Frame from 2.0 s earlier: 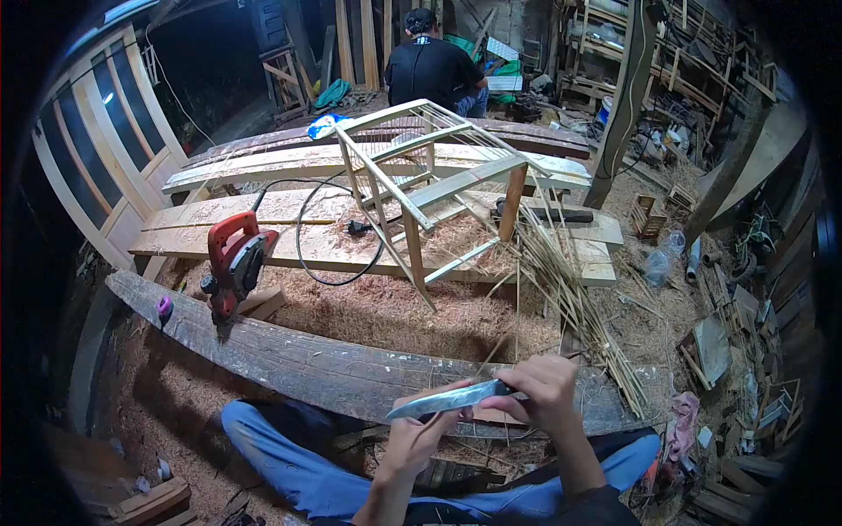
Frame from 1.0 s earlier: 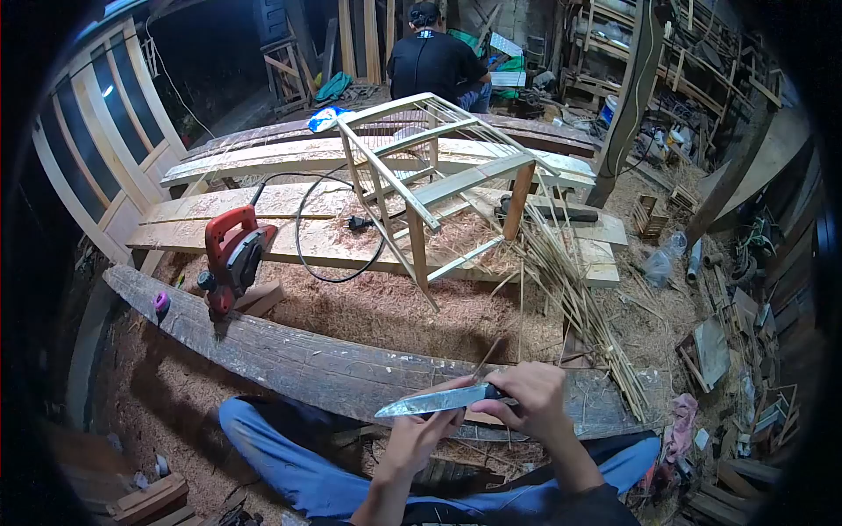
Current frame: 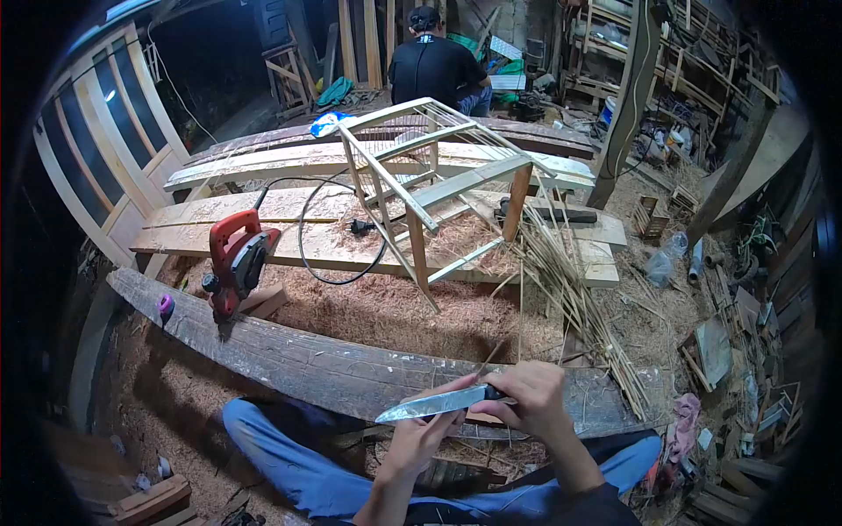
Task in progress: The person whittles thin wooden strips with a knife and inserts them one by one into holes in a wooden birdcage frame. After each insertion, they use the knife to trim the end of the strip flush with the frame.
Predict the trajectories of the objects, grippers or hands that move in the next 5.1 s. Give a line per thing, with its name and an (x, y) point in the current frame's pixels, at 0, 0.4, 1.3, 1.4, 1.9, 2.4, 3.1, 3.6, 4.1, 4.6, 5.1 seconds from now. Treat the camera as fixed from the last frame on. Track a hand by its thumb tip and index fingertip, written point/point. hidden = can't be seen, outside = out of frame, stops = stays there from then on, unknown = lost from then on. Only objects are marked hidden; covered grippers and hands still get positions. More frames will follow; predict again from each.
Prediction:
steel knife with black handle: (458, 398) (485, 372) (470, 395) (471, 395) (548, 312) (469, 391) (462, 389) (460, 393) (554, 312) (455, 404) (478, 386)
right hand: (470, 409)/(491, 380) (505, 372)/(526, 352) (479, 402)/(500, 374) (483, 403)/(503, 372) (560, 322)/(576, 316) (483, 400)/(503, 372) (475, 399)/(496, 373) (474, 401)/(495, 376) (560, 321)/(575, 320) (471, 410)/(488, 382) (489, 392)/(512, 367)

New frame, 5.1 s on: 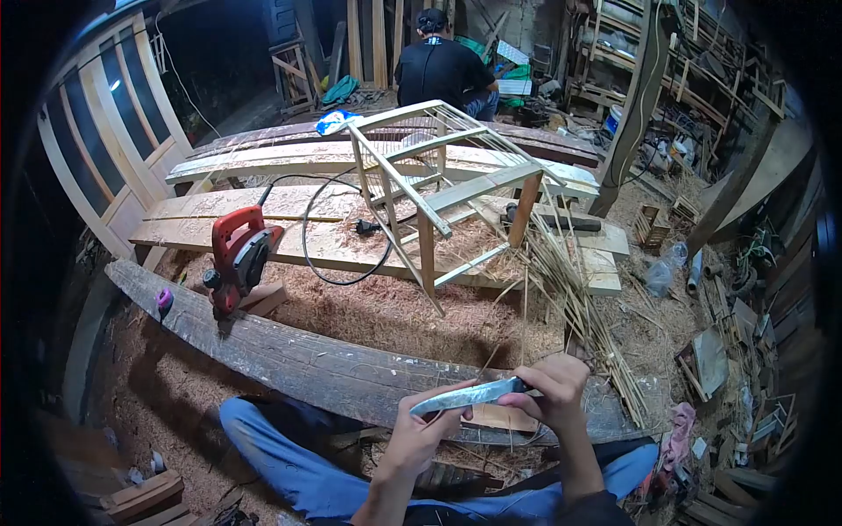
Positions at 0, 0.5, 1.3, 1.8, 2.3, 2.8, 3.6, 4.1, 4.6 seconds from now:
steel knife with black handle: (484, 392) (536, 362) (572, 322) (534, 343) (536, 336) (467, 360) (495, 350) (483, 353) (406, 375)
thin wooden strip: (476, 377) (466, 370) (465, 378) (465, 380) (444, 373) (425, 377) (437, 366) (415, 280) (422, 330)
left hand: (464, 403)/(471, 377) (455, 390)/(461, 371) (453, 393)/(460, 369) (456, 396)/(464, 373) (436, 385)/(442, 369) (425, 389)/(434, 379) (409, 366)/(410, 345) (426, 374)/(431, 365) (408, 375)/(412, 357)
right hand: (495, 398)/(518, 373) (545, 369)/(565, 352) (579, 331)/(589, 328) (539, 352)/(560, 341) (540, 347)/(557, 340) (464, 381)/(487, 345) (448, 373)/(482, 366) (438, 379)/(468, 369) (417, 391)/(435, 366)

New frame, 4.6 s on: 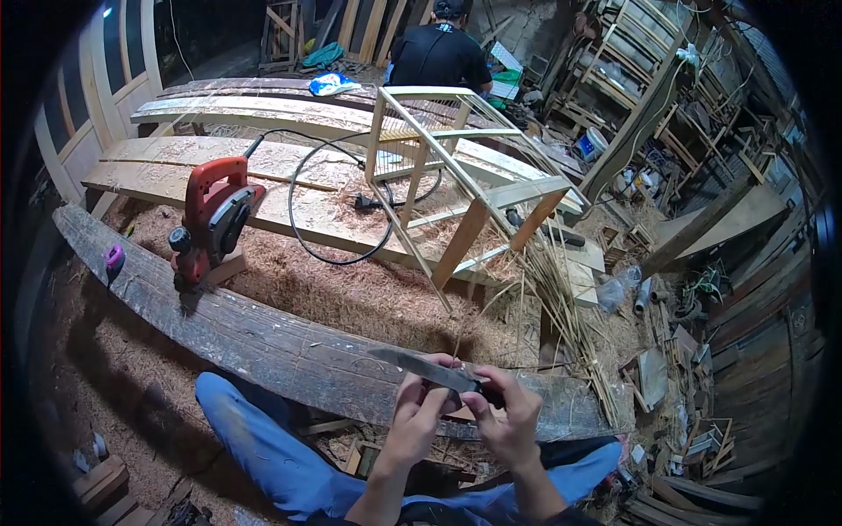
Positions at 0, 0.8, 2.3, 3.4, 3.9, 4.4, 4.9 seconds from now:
steel knife with black handle: (443, 376) (517, 393) (582, 329) (525, 393) (568, 346) (529, 379) (543, 365)
thin wooden strip: (459, 329) (543, 312) (541, 349) (523, 345) (535, 354) (524, 344) (525, 347)
left hand: (444, 375)/(444, 356) (518, 391)/(515, 371) (518, 403)/(524, 371) (510, 397)/(507, 368) (519, 397)/(526, 368) (509, 396)/(514, 394) (504, 394)/(507, 373)
right hand: (458, 393)/(476, 367) (536, 399)/(546, 382) (590, 338)/(606, 337) (546, 396)/(555, 381) (577, 356)/(594, 348) (544, 387)/(559, 370) (552, 375)/(573, 360)

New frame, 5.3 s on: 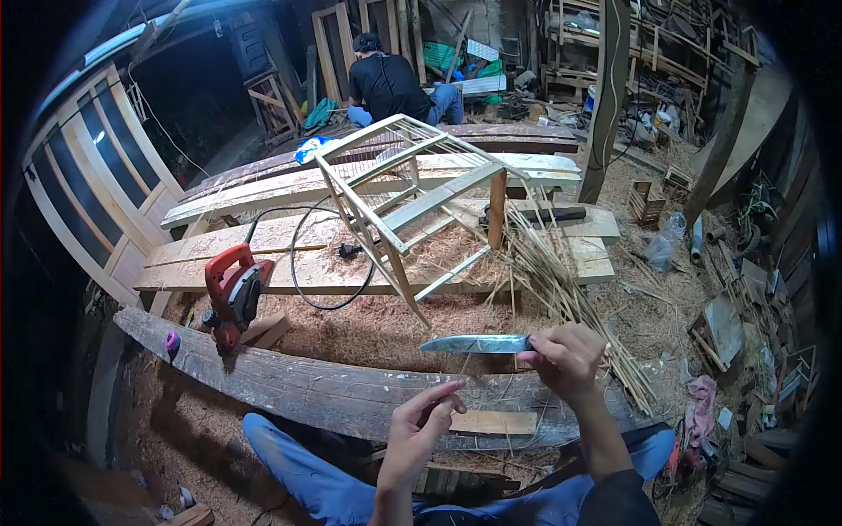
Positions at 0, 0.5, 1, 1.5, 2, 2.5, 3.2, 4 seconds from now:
steel knife with black handle: (497, 345) (458, 392) (487, 356) (452, 396) (465, 369) (503, 348) (487, 360) (457, 404)
thin wooden strip: (467, 358) (457, 347) (467, 337) (459, 340) (468, 341) (500, 365) (493, 352) (480, 344)
left hand: (449, 401)/(457, 379) (453, 400)/(456, 370) (454, 404)/(462, 376) (452, 398)/(451, 368) (452, 392)/(463, 382) (476, 394)/(484, 395) (473, 397)/(478, 395) (458, 403)/(469, 397)
right hand: (515, 353)/(532, 339) (482, 395)/(490, 378) (512, 363)/(523, 350) (479, 400)/(486, 383) (484, 381)/(500, 357) (493, 363)/(496, 357) (484, 375)/(485, 371) (475, 409)/(477, 377)

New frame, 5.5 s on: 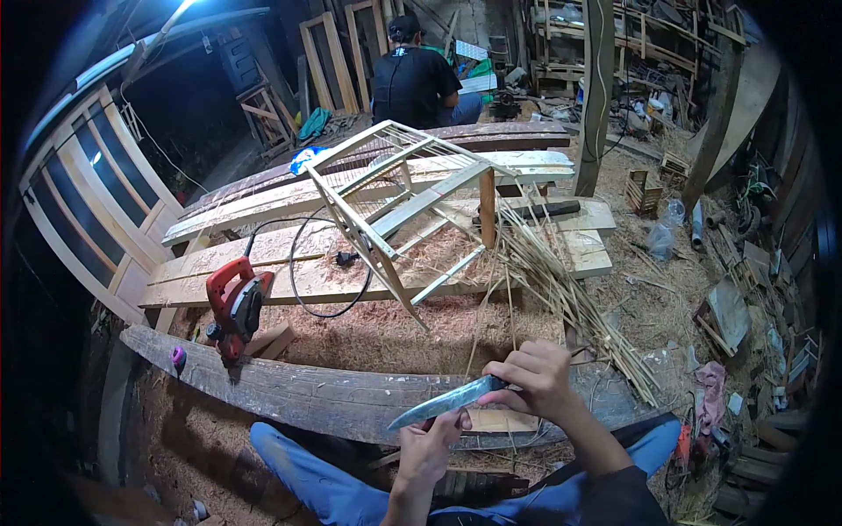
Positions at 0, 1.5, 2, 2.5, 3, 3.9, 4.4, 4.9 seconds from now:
steel knife with black handle: (460, 396) (549, 317) (453, 414) (467, 401) (495, 372) (468, 398) (454, 408) (461, 396)
left hand: (450, 404)/(458, 406) (461, 419)/(464, 392) (458, 414)/(455, 384) (454, 413)/(455, 382) (463, 408)/(470, 380) (476, 411)/(481, 403) (457, 406)/(461, 381) (462, 403)/(474, 396)
right hand: (479, 398)/(491, 367) (553, 328)/(565, 311) (471, 419)/(483, 388) (482, 404)/(498, 373) (510, 379)/(527, 351) (489, 400)/(503, 370) (471, 410)/(486, 383) (480, 399)/(494, 372)

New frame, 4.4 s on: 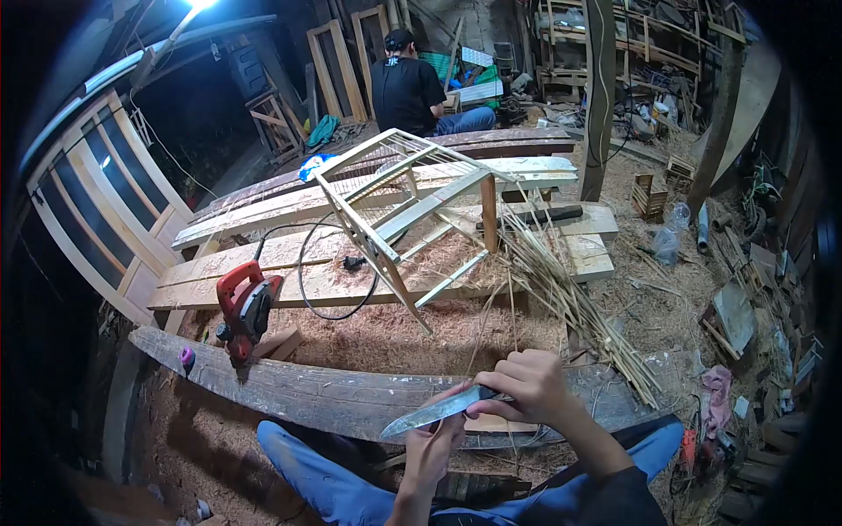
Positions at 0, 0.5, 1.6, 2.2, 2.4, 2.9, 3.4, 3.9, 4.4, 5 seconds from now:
steel knife with black handle: (453, 405) (459, 394) (533, 320) (464, 403) (459, 408) (469, 406) (461, 406) (460, 414) (462, 416) (460, 402)
left hand: (456, 403)/(461, 379) (461, 402)/(474, 394) (458, 403)/(464, 384) (470, 409)/(474, 398) (465, 407)/(468, 394) (471, 415)/(473, 411) (464, 402)/(466, 390) (472, 403)/(473, 395) (475, 412)/(472, 402) (457, 404)/(455, 380)
right hand: (469, 408)/(485, 381) (478, 396)/(492, 370) (536, 334)/(557, 315) (481, 411)/(490, 380) (477, 413)/(490, 382) (489, 404)/(501, 374) (478, 408)/(493, 377) (481, 413)/(491, 383) (481, 415)/(493, 385) (477, 407)/(495, 377)

